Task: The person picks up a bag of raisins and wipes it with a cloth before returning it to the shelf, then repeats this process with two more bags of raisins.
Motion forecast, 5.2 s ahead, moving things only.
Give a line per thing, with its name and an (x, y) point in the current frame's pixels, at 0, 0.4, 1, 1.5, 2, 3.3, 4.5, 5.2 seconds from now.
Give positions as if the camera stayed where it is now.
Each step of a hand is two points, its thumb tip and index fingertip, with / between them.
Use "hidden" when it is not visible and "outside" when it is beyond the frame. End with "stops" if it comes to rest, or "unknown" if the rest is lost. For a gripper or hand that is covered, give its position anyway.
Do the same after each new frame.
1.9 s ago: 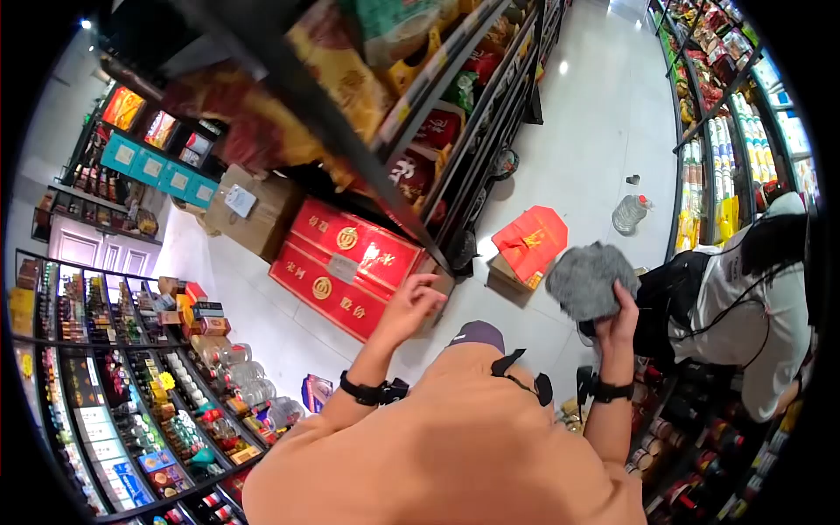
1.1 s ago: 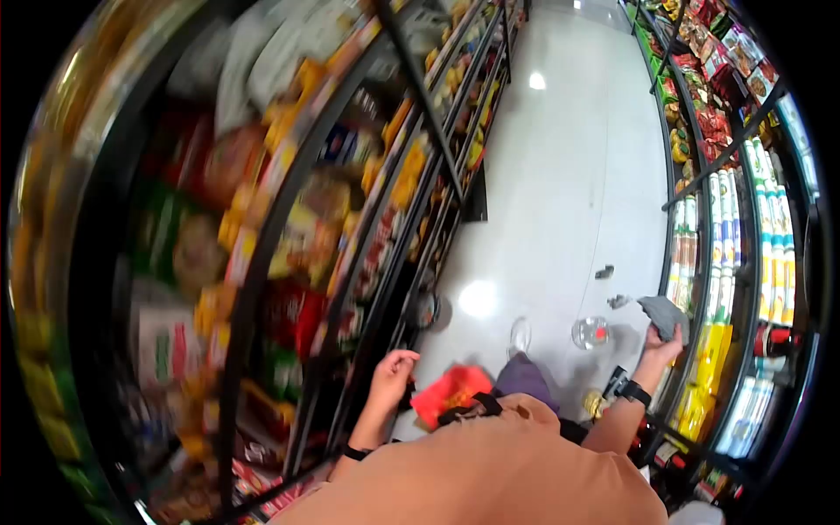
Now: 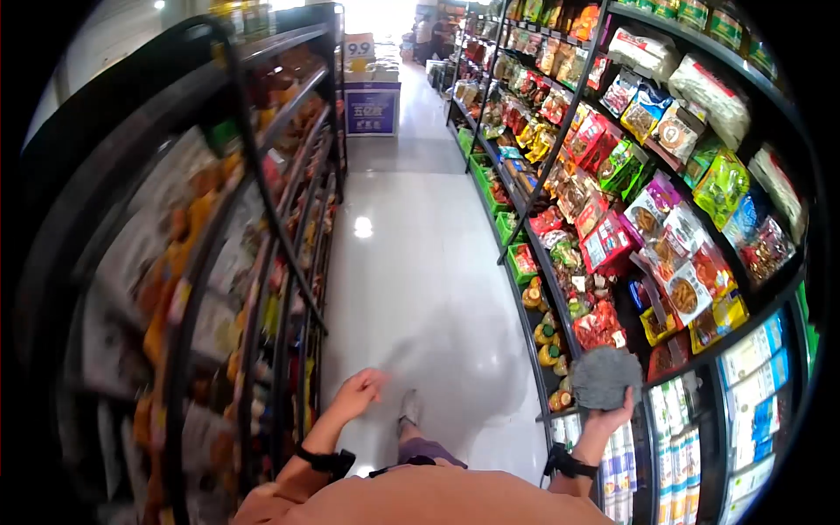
gray cloth: (605, 378) (480, 168) (491, 109) (449, 68) (455, 63) (456, 67) (475, 58) (469, 51)
green raisin bag: hidden hidden hidden hidden hidden (511, 70) (480, 54) (476, 54)
left hand: (379, 382)/(387, 378) (364, 206)/(369, 207) (438, 95)/(441, 98) (434, 70)/(431, 76) (450, 59)/(456, 63) (455, 64)/(458, 69) (471, 59)/(474, 58) (461, 52)/(468, 50)
right hand: (632, 383)/(623, 368) (502, 158)/(492, 155) (500, 102)/(497, 106) (453, 66)/(447, 68) (466, 59)/(468, 60) (507, 69)/(512, 72) (477, 54)/(481, 55) (461, 54)/(472, 59)

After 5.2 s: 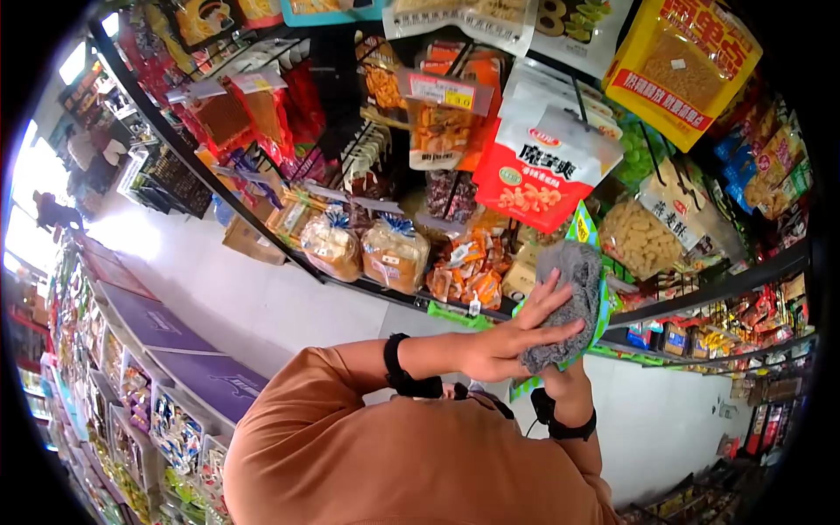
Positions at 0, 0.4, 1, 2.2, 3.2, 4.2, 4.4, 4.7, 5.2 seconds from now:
gray cloth: (564, 302) (553, 277) (674, 330) (608, 355) (664, 411) (614, 498) (609, 521) (660, 504) (643, 490)
green raisin bag: (591, 269) (539, 351) (639, 391) (638, 308) (705, 389) (627, 506) (644, 506) (688, 484) (683, 505)
left hand: (535, 366)/(577, 318) (541, 350)/(549, 270) (678, 358)/(668, 313) (583, 419)/(612, 368) (645, 439)/(667, 429) (603, 510)/(625, 499) outside/(626, 522) (645, 516)/(664, 507) (631, 445)/(639, 428)
right hand: (528, 361)/(552, 291) (512, 379)/(534, 305) (625, 400)/(661, 361) (633, 367)/(609, 336) (706, 404)/(708, 383) (662, 503)/(656, 487) (677, 502)/(671, 491) (702, 485)/(697, 476) outside/(686, 503)

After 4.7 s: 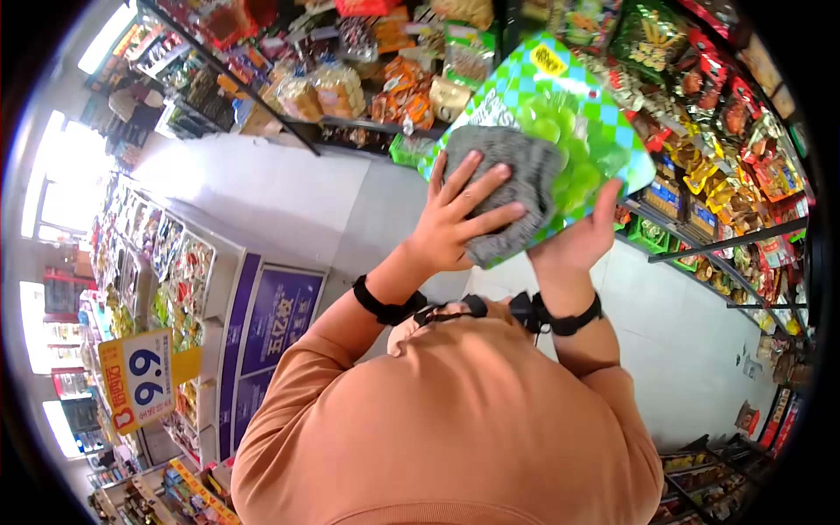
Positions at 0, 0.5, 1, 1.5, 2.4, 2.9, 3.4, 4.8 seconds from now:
gray cloth: (501, 188) (409, 111) (346, 70) (304, 48) (285, 68) (236, 112) (245, 147) hidden
green raisin bag: (551, 144) (490, 117) (378, 36) (324, 8) (247, 13) (260, 47) (282, 79) (314, 11)
left hand: (489, 227)/(520, 202) (490, 158)/(513, 152) (380, 54)/(419, 44) (316, 82)/(325, 53) (283, 116)/(289, 70) (248, 113)/(261, 96) (248, 145)/(255, 138) (315, 22)/(357, 19)
right hand: (620, 178)/(573, 134) (548, 250)/(533, 149) unknown

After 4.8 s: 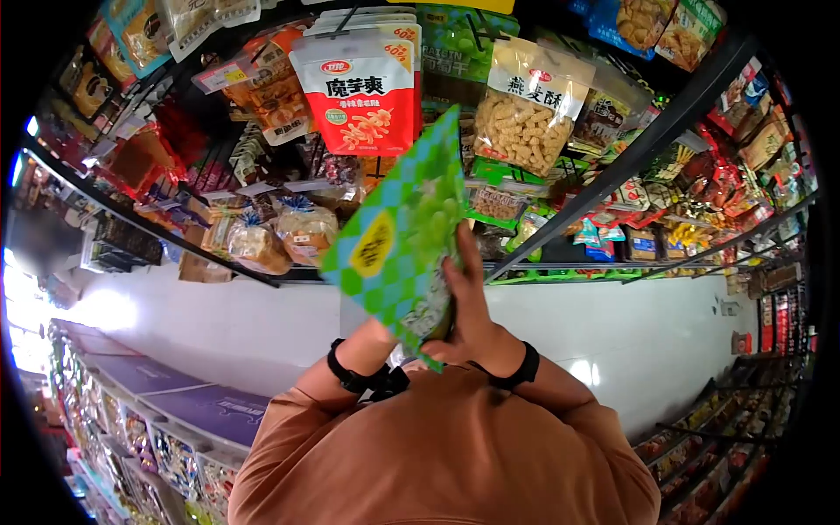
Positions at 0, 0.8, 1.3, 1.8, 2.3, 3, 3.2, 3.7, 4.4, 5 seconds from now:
gray cloth: hidden (586, 297) (622, 257) (442, 206) (438, 167) (582, 256) (600, 264) (551, 238) (330, 218) (316, 225)
green raisin bag: (404, 243) (640, 236) (577, 196) (503, 235) (470, 270) (598, 280) (613, 284) (554, 267) (472, 140) (452, 153)
left hand: (416, 270)/(450, 229) (606, 294)/(602, 269) (634, 329)/(639, 276) (483, 263)/(467, 200) (472, 270)/(481, 205) (582, 291)/(582, 256) (605, 324)/(593, 269) (558, 289)/(549, 238) (336, 223)/(334, 204) (329, 239)/(327, 217)
right hand: (425, 344)/(445, 257) (625, 298)/(666, 255) (598, 302)/(573, 244) (522, 314)/(489, 264) (475, 315)/(473, 248) (611, 267)/(632, 222) (612, 269)/(626, 223) (540, 271)/(581, 185) (515, 98)/(522, 96) (524, 135)/(528, 135)

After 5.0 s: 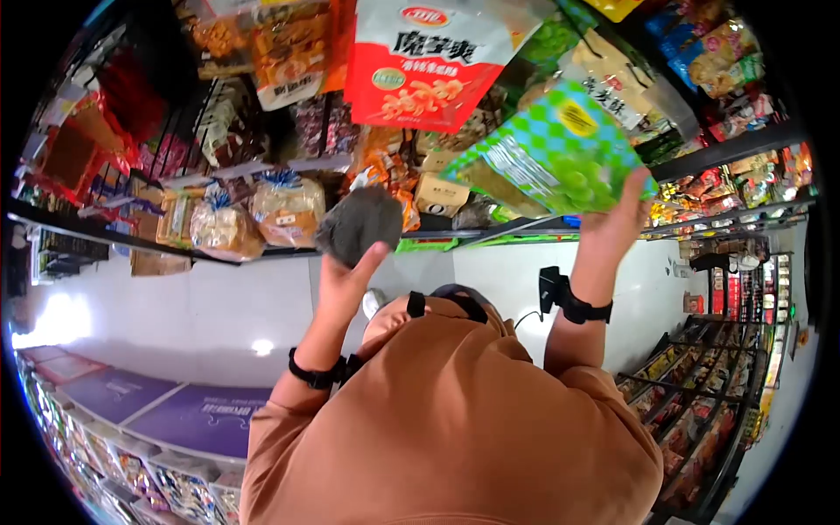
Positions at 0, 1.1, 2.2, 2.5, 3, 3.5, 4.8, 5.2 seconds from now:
gray cloth: (360, 224) (293, 266) (411, 257) (420, 273) (431, 290) (435, 265) (504, 241) (548, 277)
green raisin bag: (551, 157) (373, 156) (370, 140) stops
green raisin bag: (551, 42) (551, 42) (551, 42) (535, 33) (525, 39) (568, 94) (559, 211) (587, 235)
left hand: (384, 244)/(371, 212) (260, 247)/(276, 238) (401, 235)/(403, 227) (411, 258)/(408, 248) (419, 275)/(417, 267) (429, 251)/(424, 241) (528, 250)/(515, 221) (566, 277)/(552, 256)
right hand: (635, 166)/(629, 160) (430, 177)/(418, 164) (551, 72)/(546, 54) (558, 57)/(572, 48) (542, 53)/(548, 48) (595, 101)/(590, 90) (746, 368)/(751, 350) (750, 384)/(759, 365)

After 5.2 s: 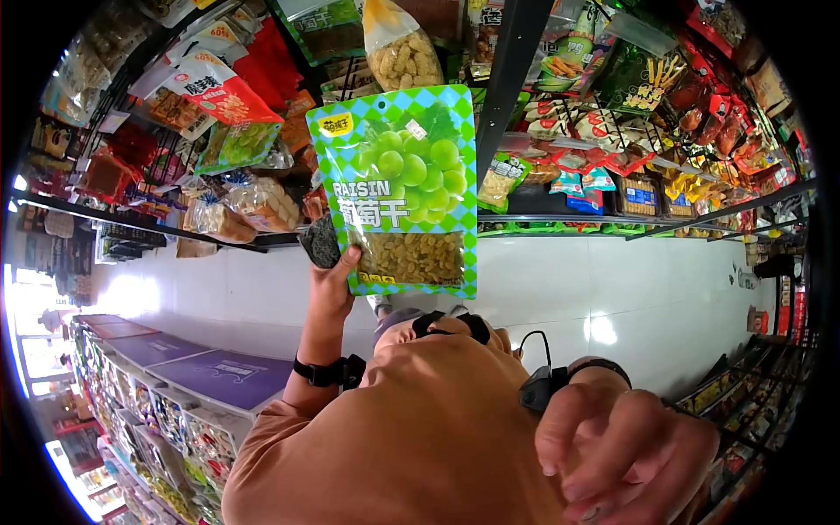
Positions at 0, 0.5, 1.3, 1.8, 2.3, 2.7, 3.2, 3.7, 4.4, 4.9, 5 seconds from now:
gray cloth: (322, 243) (323, 224) (297, 178) (510, 261) (445, 240) (319, 212) (237, 243) (306, 242) (415, 244) (523, 372) hidden
green raisin bag: (402, 192) (412, 181) (397, 164) (599, 207) (515, 199) (354, 205) (197, 178) (202, 253) (430, 357) (584, 347) (557, 351)
left hand: (356, 245)/(348, 221) (358, 230)/(351, 205) (329, 194)/(328, 169) (484, 330)/(535, 303) (470, 317)/(469, 247) (354, 283)/(341, 205) (258, 321)/(249, 254) (239, 287)/(281, 229) (420, 295)/(423, 247) (551, 416)/(560, 320) (553, 395)/(561, 314)

